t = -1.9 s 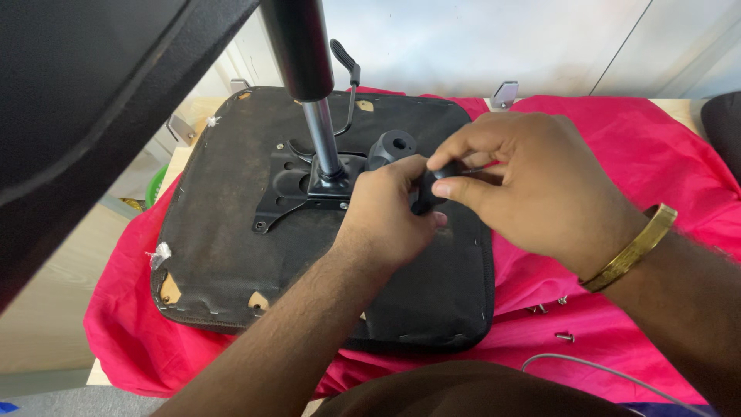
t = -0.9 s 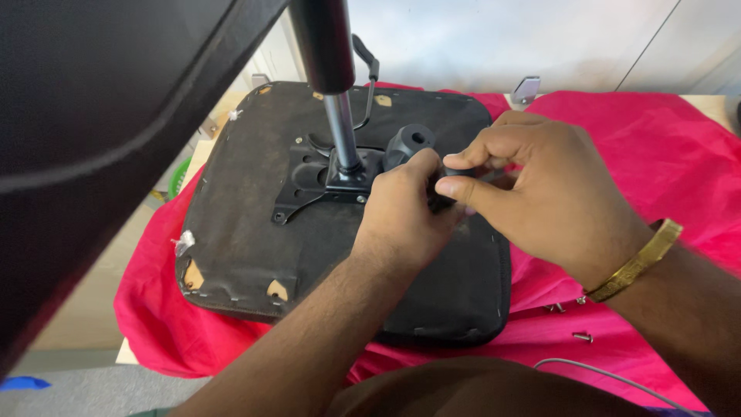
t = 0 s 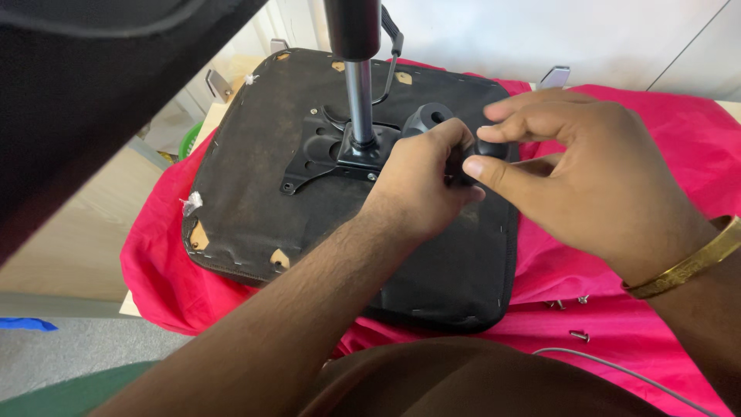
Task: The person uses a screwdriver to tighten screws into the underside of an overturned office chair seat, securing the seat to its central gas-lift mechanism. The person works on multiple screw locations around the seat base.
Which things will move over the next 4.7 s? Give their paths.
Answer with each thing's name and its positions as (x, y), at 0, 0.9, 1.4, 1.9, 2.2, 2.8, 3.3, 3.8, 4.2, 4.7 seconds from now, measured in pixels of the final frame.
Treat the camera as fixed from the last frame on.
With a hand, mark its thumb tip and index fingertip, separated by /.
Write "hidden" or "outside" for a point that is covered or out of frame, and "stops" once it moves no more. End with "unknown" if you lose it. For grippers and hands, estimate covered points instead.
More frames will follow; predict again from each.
left hand: (479, 197)/(469, 163) (484, 198)/(478, 141) (489, 196)/(483, 153) (500, 181)/(493, 134) (502, 193)/(482, 147) (500, 200)/(500, 120) (491, 189)/(497, 123) (478, 205)/(476, 156) (471, 207)/(455, 166) (497, 189)/(475, 160)
right hand: (481, 170)/(494, 139) (488, 177)/(485, 141) (487, 168)/(477, 132) (504, 161)/(489, 136) (495, 165)/(503, 149) (505, 169)/(499, 145) (500, 160)/(502, 129) (486, 170)/(491, 152) (477, 173)/(491, 157) (500, 165)/(503, 134)

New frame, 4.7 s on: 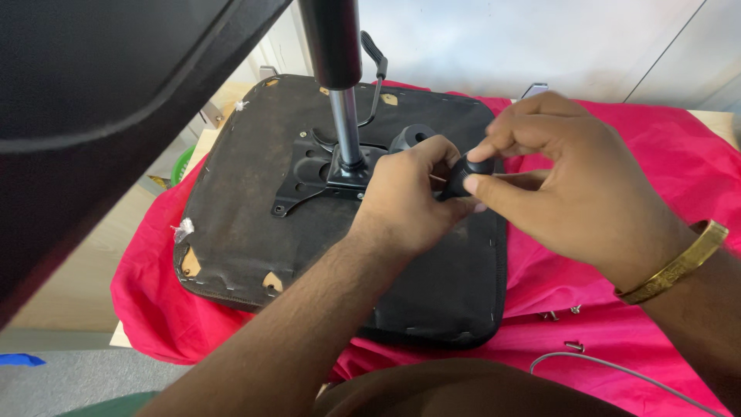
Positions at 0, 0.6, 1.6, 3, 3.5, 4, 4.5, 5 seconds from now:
black-handled screwdriver: (456, 183) (450, 189) (441, 191) (453, 178) (451, 193) (450, 190) (453, 189) (456, 186)
left hand: (480, 207)/(457, 180) (461, 216)/(446, 186) (460, 215)/(456, 177) (478, 209)/(447, 181) (455, 224)/(447, 201) (464, 213)/(446, 188) (463, 214)/(453, 180) (457, 215)/(455, 177)
right hand: (479, 185)/(481, 155) (457, 206)/(457, 177) (465, 198)/(457, 165) (469, 193)/(478, 157) (459, 205)/(452, 172) (469, 192)/(452, 160) (483, 190)/(466, 157) (479, 185)/(465, 147)

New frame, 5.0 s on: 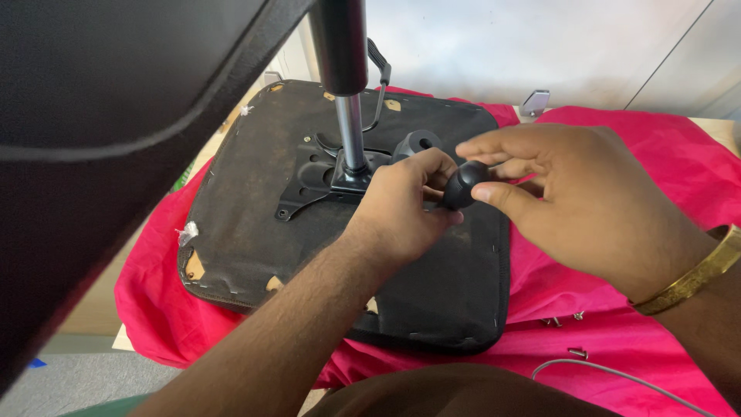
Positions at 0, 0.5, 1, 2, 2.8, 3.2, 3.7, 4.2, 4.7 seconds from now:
black-handled screwdriver: (457, 192) (456, 191) (451, 188) (441, 190) (446, 191) (438, 203) (459, 192) (463, 204) (472, 216)
left hand: (458, 220)/(457, 182) (459, 219)/(451, 185) (461, 221)/(446, 182) (464, 216)/(456, 171) (440, 223)/(434, 207) (419, 288)/(418, 217) (418, 283)/(418, 218) (416, 267)/(416, 222) (411, 263)/(412, 221)
right hand: (480, 192)/(467, 153) (467, 186)/(473, 148) (460, 192)/(453, 158) (457, 194)/(452, 167) (468, 193)/(464, 156) (453, 189)/(464, 163) (482, 178)/(487, 149) (478, 193)/(472, 172) (471, 209)/(488, 193)

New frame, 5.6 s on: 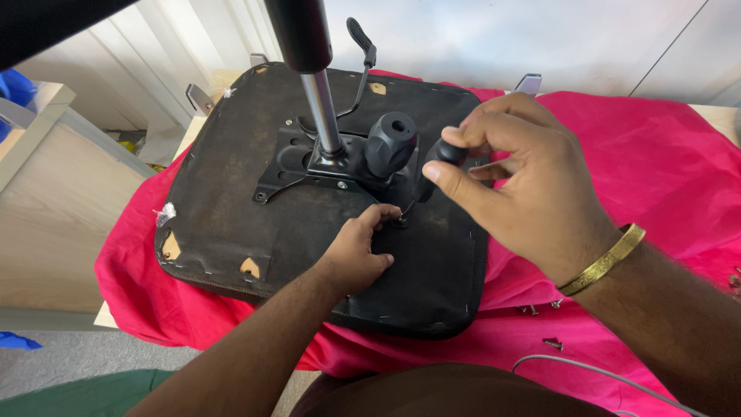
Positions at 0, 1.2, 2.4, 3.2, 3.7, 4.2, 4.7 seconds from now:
black-handled screwdriver: (427, 182) (430, 171) (419, 175) (417, 177) (415, 173) (404, 171) (402, 170)
left hand: (394, 261)/(403, 211) (396, 260)/(399, 234) (388, 267)/(407, 243) stops
right hand: (441, 173)/(453, 148) (438, 157)/(440, 137) (435, 158)/(442, 133) (425, 156)/(440, 139) (427, 157)/(422, 132) (415, 153)/(410, 128) (411, 154)/(401, 126)

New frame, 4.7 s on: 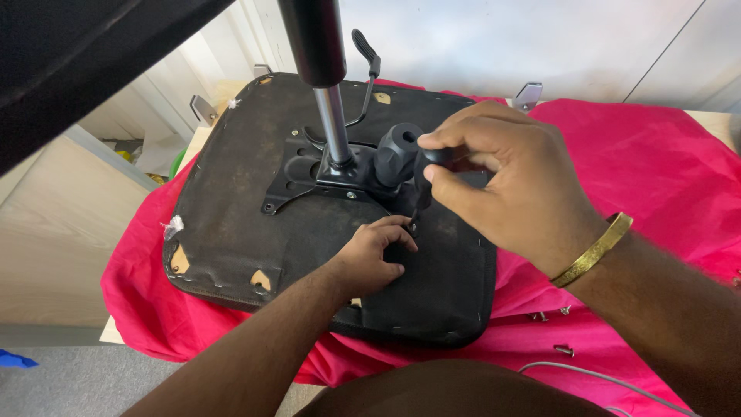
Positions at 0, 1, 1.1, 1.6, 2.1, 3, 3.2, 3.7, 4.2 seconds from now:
black-handled screwdriver: (424, 186) (422, 187) (421, 188) (433, 185) (433, 183) (430, 196) (438, 199) (481, 268) (510, 314)
left hand: (398, 273)/(414, 253) (399, 274)/(414, 254) (399, 274)/(414, 253) (396, 273)/(414, 254) (396, 277)/(415, 256) (395, 274)/(413, 255) (407, 261)/(418, 240) (405, 234)/(417, 237) (411, 220)/(406, 224)
right hand: (432, 171)/(423, 144) (431, 176)/(420, 148) (433, 182)/(420, 152) (450, 180)/(441, 134) (454, 166)/(447, 133) (442, 184)/(446, 148) (450, 190)/(456, 157) (515, 304)/(505, 259) (514, 355)/(521, 343)

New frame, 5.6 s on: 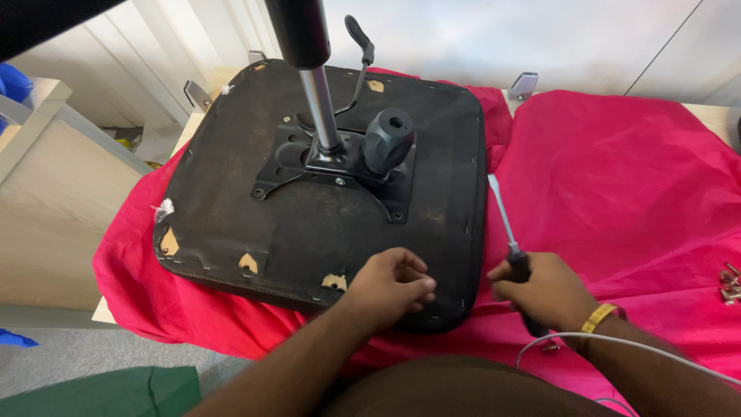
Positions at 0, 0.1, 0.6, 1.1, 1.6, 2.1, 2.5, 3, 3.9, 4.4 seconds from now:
black-handled screwdriver: (515, 253) (539, 264) (553, 280) (573, 280) (614, 314) (603, 322) (581, 313) (582, 313) (586, 282) (581, 195)
black office chair seat with gas lift: (324, 191) (324, 191) (324, 191) (329, 193) (316, 180) (311, 183) (323, 181) (324, 191) (270, 204) (279, 192)
small silver screw: hidden hidden hidden (537, 296) (563, 293) (563, 293) (563, 293) hidden hidden hidden
left hand: (431, 282)/(426, 274) (407, 293)/(403, 289) (374, 310)/(368, 330) (376, 298)/(388, 329) (370, 281)/(386, 299) (374, 284)/(390, 308) (362, 279)/(372, 285) (326, 287)/(340, 301) (199, 296)/(195, 327) (231, 301)/(222, 337)
right hand: (493, 287)/(493, 283) (511, 288)/(512, 287) (531, 307)/(535, 306) (548, 299)/(542, 292) (581, 328)/(575, 312) (574, 339)/(578, 302) (564, 321)/(588, 329) (573, 317)/(595, 321) (576, 283)/(594, 298) (557, 200)/(562, 204)

